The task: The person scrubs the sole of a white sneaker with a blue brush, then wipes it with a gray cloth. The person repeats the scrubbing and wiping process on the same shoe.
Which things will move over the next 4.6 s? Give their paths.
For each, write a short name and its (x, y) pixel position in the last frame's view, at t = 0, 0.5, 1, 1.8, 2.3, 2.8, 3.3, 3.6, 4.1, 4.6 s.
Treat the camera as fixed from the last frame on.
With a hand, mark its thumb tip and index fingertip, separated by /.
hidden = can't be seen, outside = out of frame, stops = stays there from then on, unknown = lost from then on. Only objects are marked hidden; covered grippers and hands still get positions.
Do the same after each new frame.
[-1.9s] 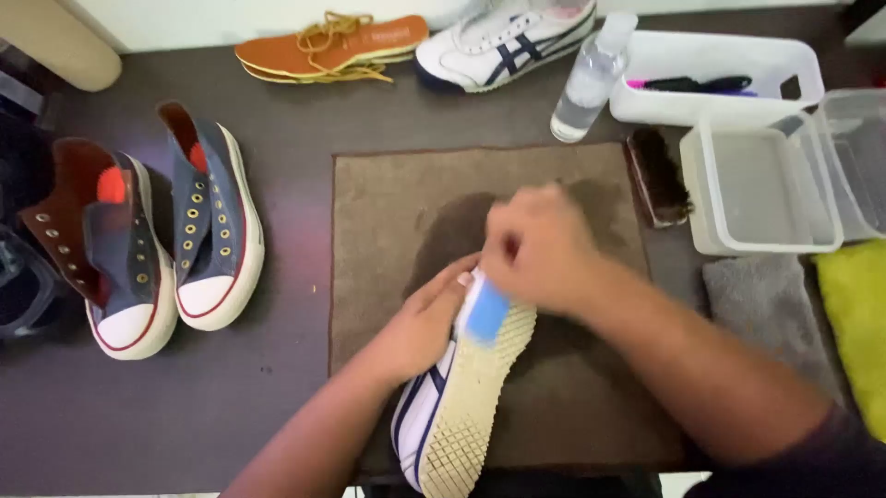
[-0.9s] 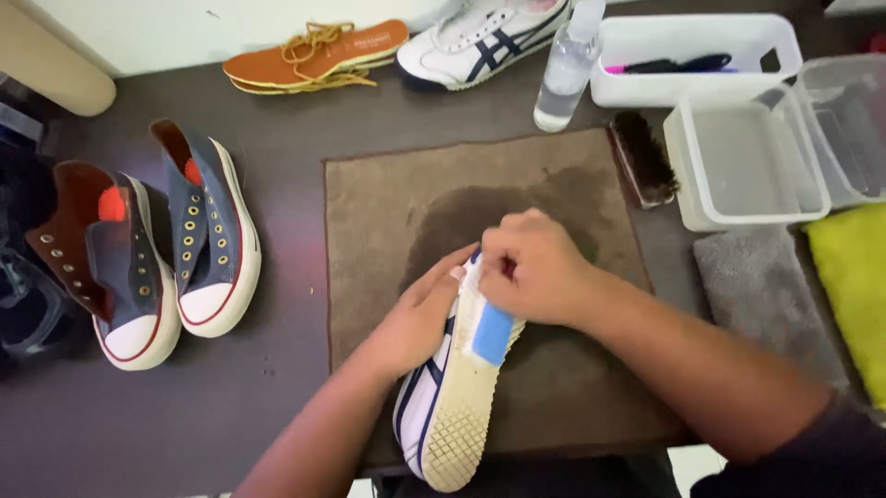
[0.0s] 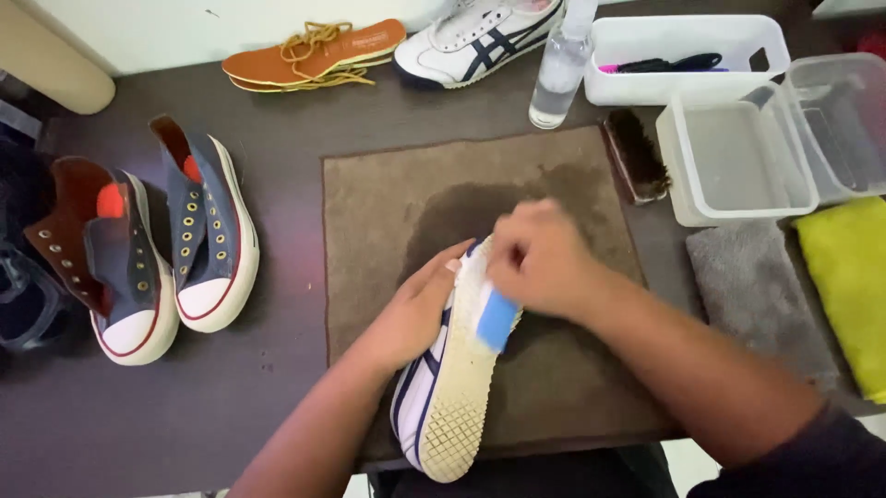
white sneaker with navy stripes: (453, 362) (459, 355) (455, 358) (457, 356) (452, 352) (458, 358) (458, 357) (457, 351) (455, 345) (462, 342)
blue scrubbing brush: (498, 317) (533, 276) (507, 342) (522, 286) (495, 301) (506, 266) (513, 272) (512, 282) (493, 291) (514, 229)
left hand: (448, 263)/(475, 244) (449, 264)/(476, 245) (449, 264)/(474, 245) (441, 265)/(473, 239) (450, 267)/(476, 226) (445, 271)/(470, 231) (445, 273)/(471, 234) (441, 272)/(465, 234) (442, 273)/(471, 232) (446, 273)/(475, 236)
right hand: (487, 259)/(507, 268) (532, 224)/(556, 233) (491, 282)/(515, 290) (530, 227)/(552, 266) (512, 312)/(494, 269) (523, 287)/(512, 244) (531, 289)/(517, 250) (525, 295)/(536, 286) (512, 304)/(500, 268) (531, 244)/(525, 217)

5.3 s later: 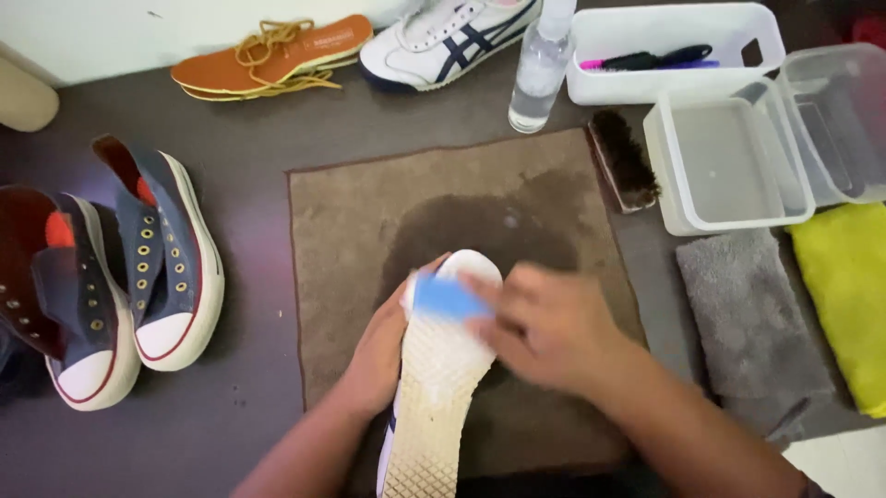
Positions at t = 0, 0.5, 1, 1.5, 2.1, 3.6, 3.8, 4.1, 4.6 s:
blue scrubbing brush: (451, 299) (478, 262) (456, 363) (440, 339) (471, 307) (491, 311) (445, 378) (432, 354) (481, 311)
left hand: (421, 295)/(449, 257) (419, 287)/(454, 261) (414, 293)/(443, 261) (410, 289)/(440, 255) (403, 291)/(435, 254) (406, 296)/(440, 258) (407, 295)/(442, 260) (410, 298)/(450, 261) (417, 297)/(448, 263)
right hand: (475, 324)/(464, 277) (495, 283)/(494, 240) (481, 380)/(456, 336) (472, 350)/(459, 302) (490, 328)/(479, 281) (512, 333)/(498, 280) (478, 378)/(459, 328) (465, 377)/(445, 324) (503, 327)/(491, 283)

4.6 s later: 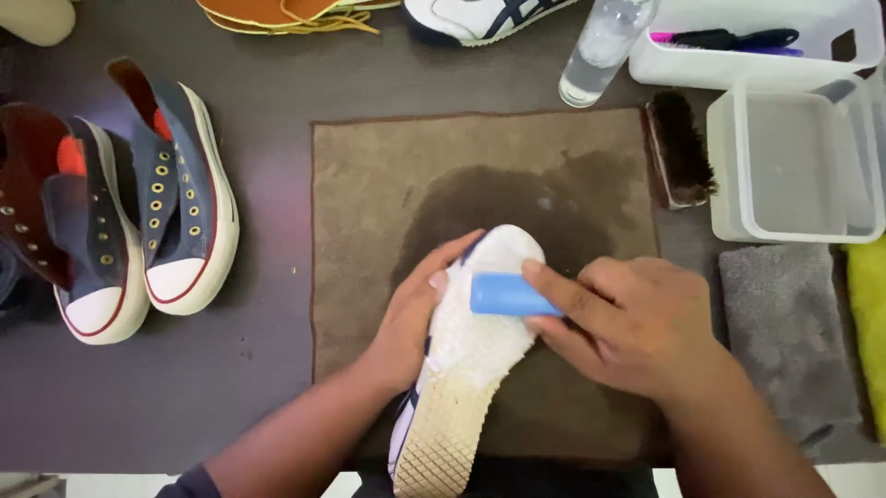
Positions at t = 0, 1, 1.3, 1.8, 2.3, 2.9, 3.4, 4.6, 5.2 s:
blue scrubbing brush: (511, 296) (526, 248) (535, 242) (524, 284) (526, 244) (542, 249) (525, 302) (493, 337) (530, 277)
left hand: (444, 273)/(477, 239) (439, 275)/(479, 235) (442, 272)/(476, 236) (442, 280)/(478, 241) (439, 280)/(473, 244) (446, 286)/(485, 243) (431, 285)/(472, 241) (430, 281)/(467, 239) (431, 267)/(462, 221)
right hand: (532, 315)/(526, 268) (537, 277)/(551, 226) (547, 268)/(557, 222) (541, 305)/(539, 258) (550, 271)/(543, 230) (565, 266)/(558, 229) (549, 314)/(537, 270) (516, 348)/(495, 297) (548, 295)/(539, 251)

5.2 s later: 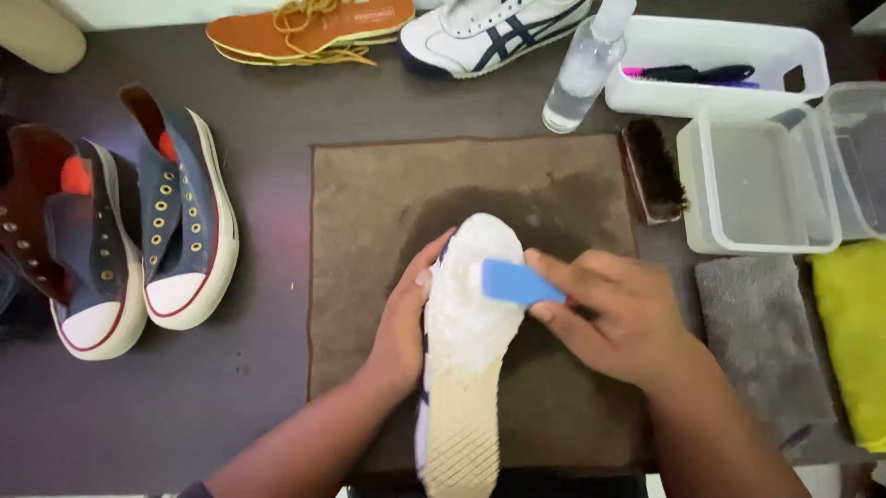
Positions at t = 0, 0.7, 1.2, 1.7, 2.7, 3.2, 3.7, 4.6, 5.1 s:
white sneaker with navy stripes: (464, 354) (475, 375) (474, 368) (474, 366) (465, 358) (469, 364) (468, 361) (470, 365) (479, 371)
blue scrubbing brush: (521, 284) (505, 289) (498, 348) (489, 315) (457, 379) (505, 324) (474, 396) (479, 343) (510, 333)
left hand: (427, 276)/(456, 234) (451, 283)/(473, 245) (439, 278)/(469, 245) (439, 277)/(472, 243) (427, 273)/(459, 247) (430, 275)/(458, 245) (431, 276)/(452, 245) (431, 276)/(458, 246) (445, 276)/(472, 250)
right hand: (538, 300)/(528, 259) (525, 312)/(513, 263) (520, 368)/(504, 318) (502, 336)/(501, 290) (479, 397)/(468, 343) (520, 342)/(515, 293) (498, 417)/(474, 359) (499, 364)/(485, 312) (530, 295)/(517, 290)

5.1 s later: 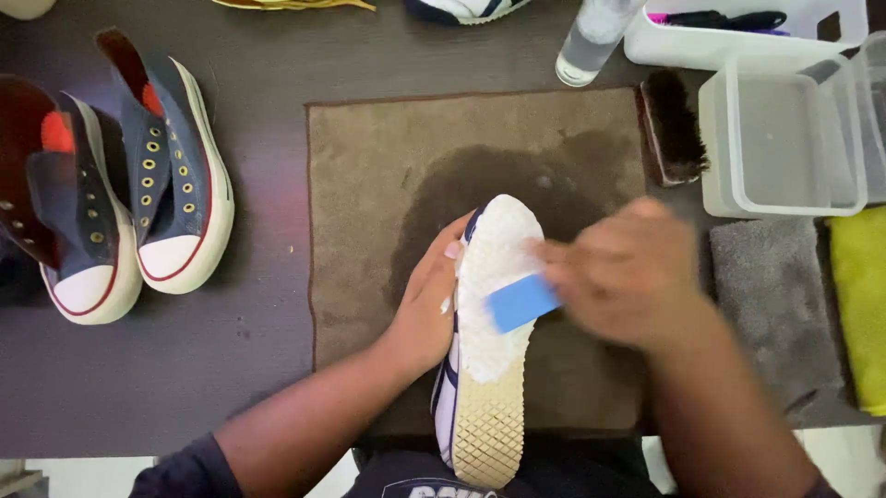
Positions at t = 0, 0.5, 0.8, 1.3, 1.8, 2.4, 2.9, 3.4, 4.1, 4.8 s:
blue scrubbing brush: (523, 302) (529, 275) (521, 281) (492, 347) (542, 315) (534, 330) (476, 392) (528, 310) (547, 279) (520, 331)
left hand: (456, 242)/(483, 216) (459, 243)/(485, 215) (442, 249)/(472, 216) (440, 246)/(469, 214) (440, 252)/(470, 216) (440, 252)/(468, 216) (440, 246)/(467, 218) (444, 246)/(468, 216) (431, 248)/(461, 214) (429, 250)/(456, 218)
right hand: (545, 262)/(531, 257) (555, 234)/(563, 239) (546, 235)/(569, 255) (515, 286)/(547, 312) (564, 252)/(593, 280) (553, 265)/(578, 298) (509, 322)/(518, 342) (556, 255)/(570, 270) (579, 223)/(605, 251) (549, 272)/(573, 309)

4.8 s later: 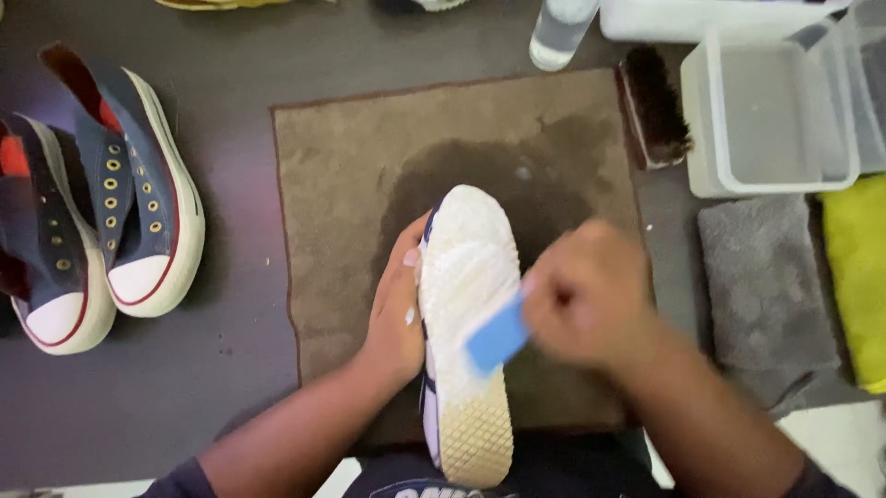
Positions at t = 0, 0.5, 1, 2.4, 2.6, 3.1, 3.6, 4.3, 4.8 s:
blue scrubbing brush: (498, 336) (504, 336) (478, 403) (454, 397) (484, 282) (460, 402) (481, 282) (485, 273) (471, 379)
right hand: (525, 274)/(552, 310) (534, 276)/(543, 296) (503, 343)/(523, 354) (482, 339)/(502, 342) (531, 235)/(545, 252) (485, 337)/(506, 344) (526, 234)/(544, 250) (531, 224)/(541, 240) (500, 313)/(506, 323)

